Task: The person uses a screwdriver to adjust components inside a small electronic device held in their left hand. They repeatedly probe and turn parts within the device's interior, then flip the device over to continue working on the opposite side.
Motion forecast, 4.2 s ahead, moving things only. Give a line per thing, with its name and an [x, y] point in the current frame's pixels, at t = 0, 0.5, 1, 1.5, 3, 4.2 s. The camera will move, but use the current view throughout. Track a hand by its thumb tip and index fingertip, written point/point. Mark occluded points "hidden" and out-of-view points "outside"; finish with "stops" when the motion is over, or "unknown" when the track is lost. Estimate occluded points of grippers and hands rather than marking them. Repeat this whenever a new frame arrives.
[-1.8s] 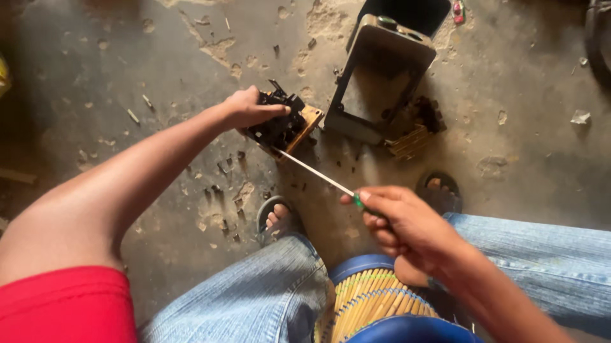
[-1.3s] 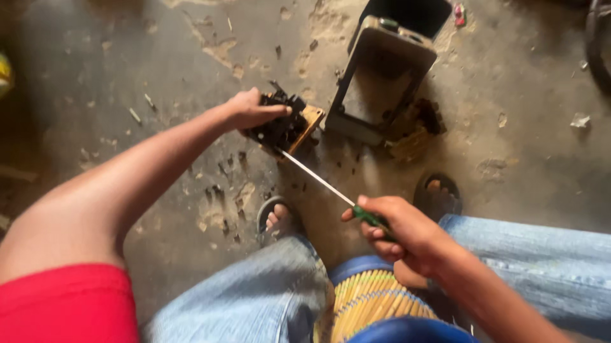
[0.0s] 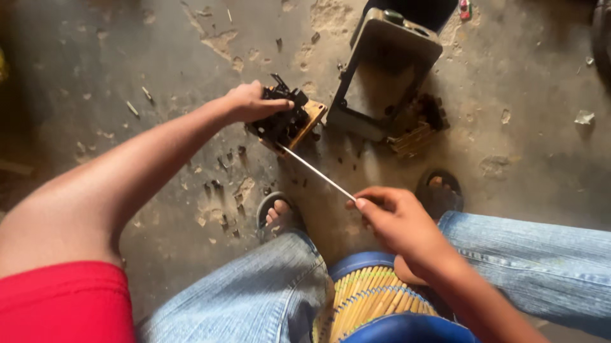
green-handled screwdriver: [344, 191] [349, 192] [346, 201] [349, 187] [351, 185] [383, 198]
right hand: [361, 200]/[357, 195] [378, 198]/[363, 202] [378, 214]/[374, 207] [380, 214]/[388, 186] [390, 212]/[389, 197] [395, 221]/[412, 223]

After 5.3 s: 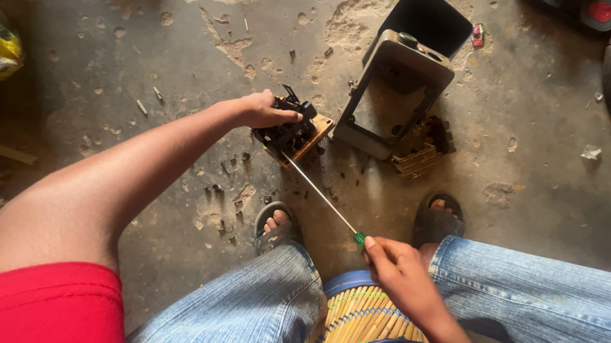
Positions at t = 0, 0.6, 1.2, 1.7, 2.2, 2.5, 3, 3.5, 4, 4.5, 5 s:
right hand: [366, 239]/[368, 260] [370, 239]/[370, 268] [363, 244]/[362, 273] [372, 232]/[372, 243] [365, 238]/[374, 226] [358, 241]/[364, 242] [351, 241]/[360, 239] [349, 241]/[359, 226] [356, 244]/[367, 213] [355, 237]/[354, 244] [353, 236]/[357, 236]

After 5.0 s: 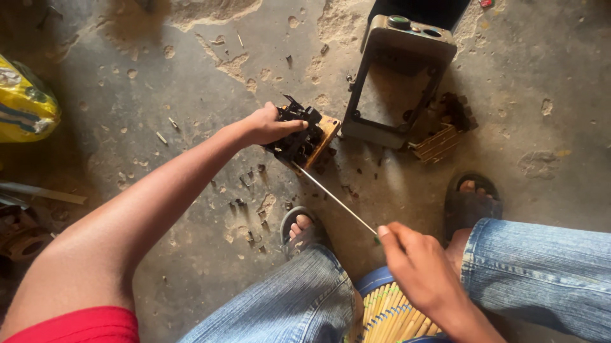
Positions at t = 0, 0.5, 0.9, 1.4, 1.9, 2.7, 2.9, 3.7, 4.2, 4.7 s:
green-handled screwdriver: [358, 218] [354, 221] [351, 218] [343, 221] [342, 220] [342, 222] [342, 218] [368, 206] [369, 212] [362, 207]
left hand: [303, 127]/[269, 117] [301, 127]/[266, 116] [303, 126]/[268, 114] [304, 128]/[268, 115] [305, 127]/[269, 115] [305, 127]/[269, 115] [304, 128]/[269, 116] [314, 130]/[295, 114] [311, 130]/[297, 116] [310, 130]/[271, 116]
right hand: [378, 232]/[384, 231] [370, 246]/[380, 228] [372, 242]/[374, 238] [366, 243]/[361, 262] [368, 243]/[361, 264] [368, 243]/[360, 264] [367, 236]/[360, 244] [382, 232]/[380, 216] [385, 221]/[365, 213] [370, 214]/[366, 215]

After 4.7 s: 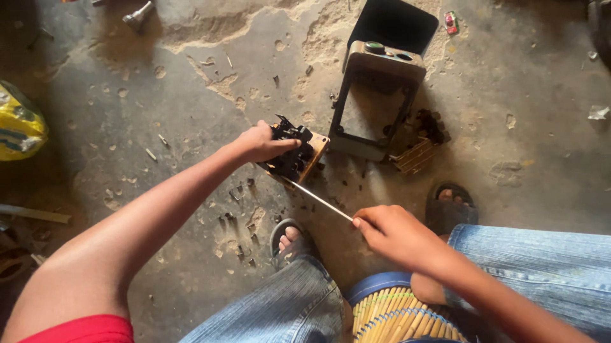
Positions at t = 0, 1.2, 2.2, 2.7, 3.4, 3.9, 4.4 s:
green-handled screwdriver: [348, 218] [355, 227] [349, 226] [358, 210] [354, 215] [353, 214] [356, 220]
left hand: [297, 145]/[259, 132] [300, 147]/[275, 151] [296, 146]/[269, 148] [297, 147]/[269, 149] [296, 146]/[279, 143] stops
right hand: [356, 224]/[353, 225] [359, 230]/[354, 206] [362, 247]/[367, 230] [376, 230]/[382, 219] [371, 233]/[390, 229] [369, 228]/[389, 234] [369, 232]/[391, 243]

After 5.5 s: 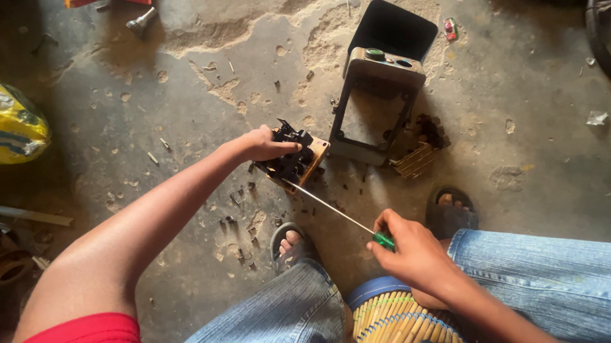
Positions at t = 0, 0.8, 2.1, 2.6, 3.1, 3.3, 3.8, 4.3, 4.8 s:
green-handled screwdriver: [354, 221] [348, 153] [340, 142] [345, 148] [347, 141] [347, 137] [349, 137] [347, 134] [343, 132]
black electrical switch mechanism on brass plate: [294, 158] [294, 156] [302, 168] [309, 166] [311, 166] [313, 165] [313, 164] [306, 163] [300, 155]
left hand: [297, 149]/[266, 145] [299, 149]/[264, 151] [244, 207]/[238, 203] [287, 195]/[293, 159] [288, 200]/[284, 182] [298, 194]/[283, 176] [305, 200]/[287, 188] [298, 199]/[286, 164] [290, 178]/[283, 151]
right hand: [368, 242]/[380, 229] [319, 187]/[322, 195] [317, 179]/[329, 189] [321, 179]/[331, 186] [325, 175]/[333, 181] [327, 173]/[336, 179] [330, 171]/[340, 177] [327, 166]/[335, 174] [321, 161]/[326, 169]

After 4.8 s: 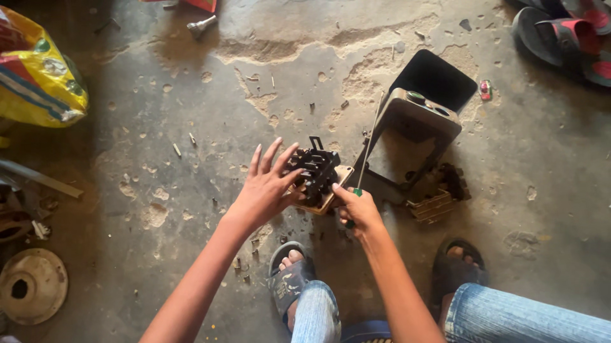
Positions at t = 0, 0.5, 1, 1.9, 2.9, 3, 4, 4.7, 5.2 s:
green-handled screwdriver: [365, 164] [308, 166] [317, 160] [358, 217] [355, 226] stops
black electrical switch mechanism on brass plate: [317, 177] [291, 188] [302, 186] [279, 212] [266, 197] [263, 197] [284, 177] [305, 197] [301, 183]
left hand: [302, 197]/[301, 170] [272, 222]/[267, 192] [299, 208]/[282, 192] [243, 211]/[258, 194] [257, 213]/[229, 152] [256, 217]/[224, 159] [284, 190]/[244, 136] [302, 224]/[292, 152] [290, 198]/[295, 153]
right hand: [335, 187]/[338, 196] [295, 197]/[319, 189] [312, 187]/[328, 185] [369, 239]/[379, 245] [294, 207]/[294, 197] [290, 202]/[289, 193] [301, 188]/[297, 181] [295, 183]/[289, 174] [311, 183]/[322, 166]

